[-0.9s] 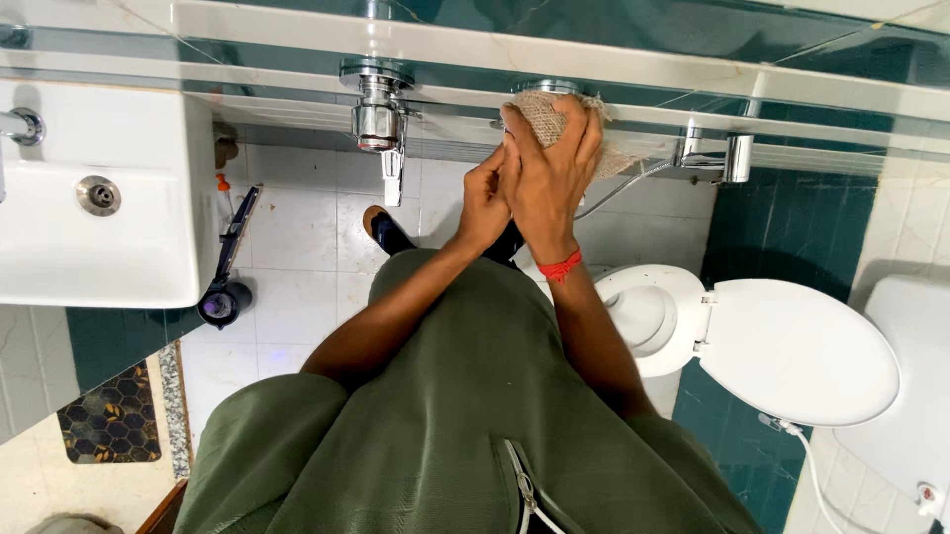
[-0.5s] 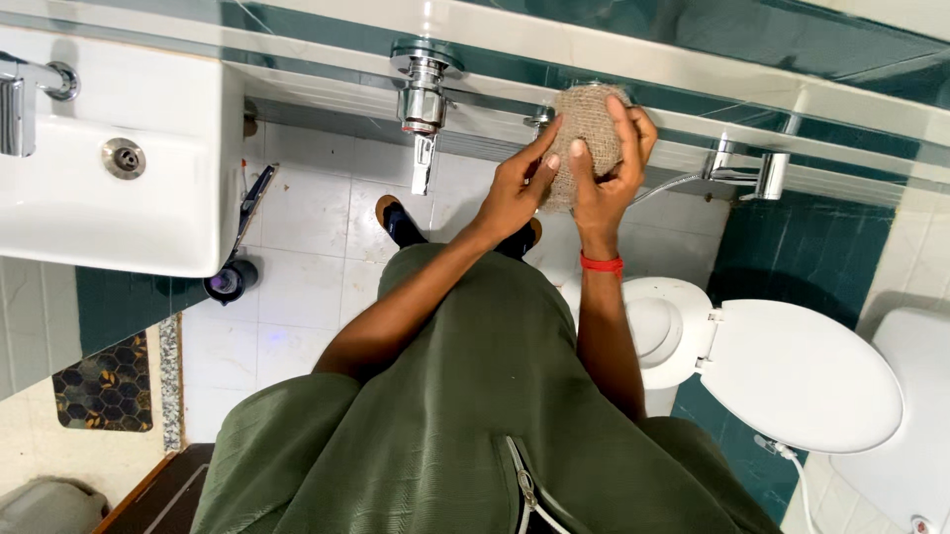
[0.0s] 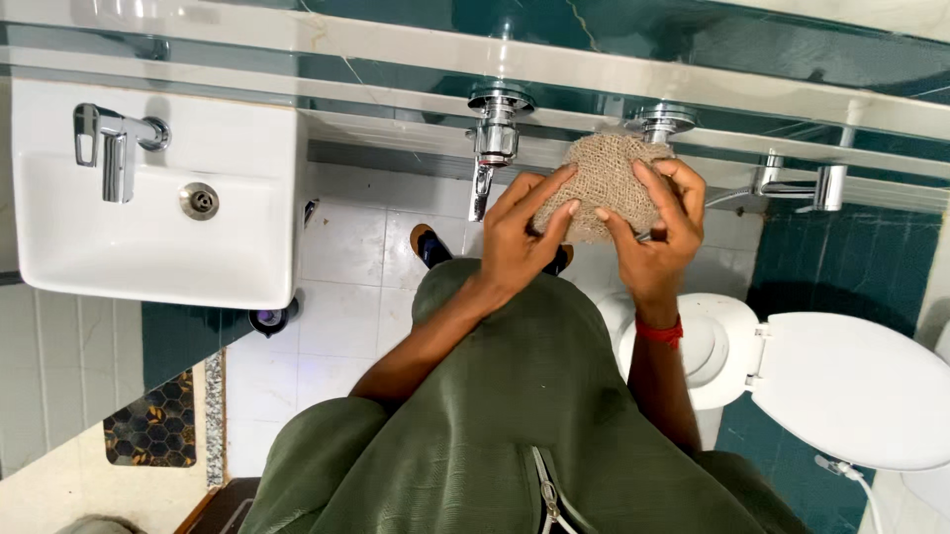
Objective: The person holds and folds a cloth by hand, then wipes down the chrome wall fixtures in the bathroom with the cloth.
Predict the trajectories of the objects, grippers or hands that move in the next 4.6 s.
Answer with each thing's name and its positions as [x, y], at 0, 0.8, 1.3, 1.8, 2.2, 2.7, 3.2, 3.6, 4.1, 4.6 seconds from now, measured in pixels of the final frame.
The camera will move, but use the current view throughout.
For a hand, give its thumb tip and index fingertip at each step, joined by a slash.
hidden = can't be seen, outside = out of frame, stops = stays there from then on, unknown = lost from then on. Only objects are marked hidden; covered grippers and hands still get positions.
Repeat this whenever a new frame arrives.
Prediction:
beige woven cloth: [610, 182] [513, 129] [539, 125] [508, 129] [501, 126] [496, 191] [487, 165] [474, 177] [470, 167] [450, 162]
left hand: [573, 203]/[569, 160] [494, 137]/[514, 149] [521, 152]/[512, 115] [515, 152]/[499, 111] [483, 147]/[473, 116] [485, 204]/[481, 184] [487, 178]/[479, 139] [476, 197]/[464, 159] [466, 192]/[452, 166] [449, 193]/[431, 161]
right hand: [594, 203]/[636, 157] [494, 162]/[479, 117] [522, 157]/[552, 105] [503, 160]/[522, 112] [491, 163]/[478, 126] [498, 207]/[490, 197] [491, 173]/[497, 145] [486, 192]/[479, 163] [480, 188]/[459, 168] [467, 184]/[445, 168]

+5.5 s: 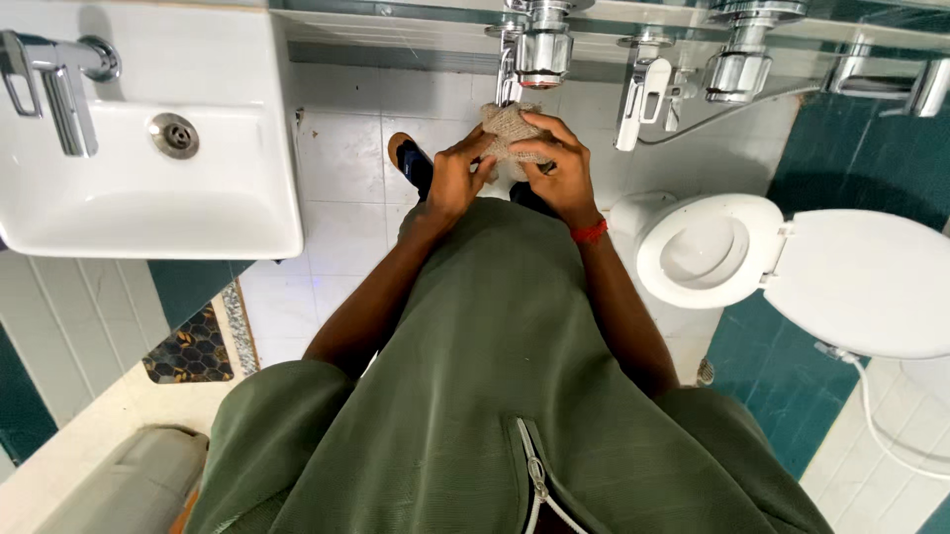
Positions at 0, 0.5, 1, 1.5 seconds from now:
beige woven cloth: [509, 133] [506, 155] [493, 161] [499, 146]
left hand: [493, 158]/[492, 131] [494, 160]/[491, 136] [483, 171]/[472, 138] [488, 149]/[472, 104]
right hand: [523, 162]/[513, 147] [519, 158]/[522, 123] [508, 163]/[509, 127] [513, 145]/[516, 102]

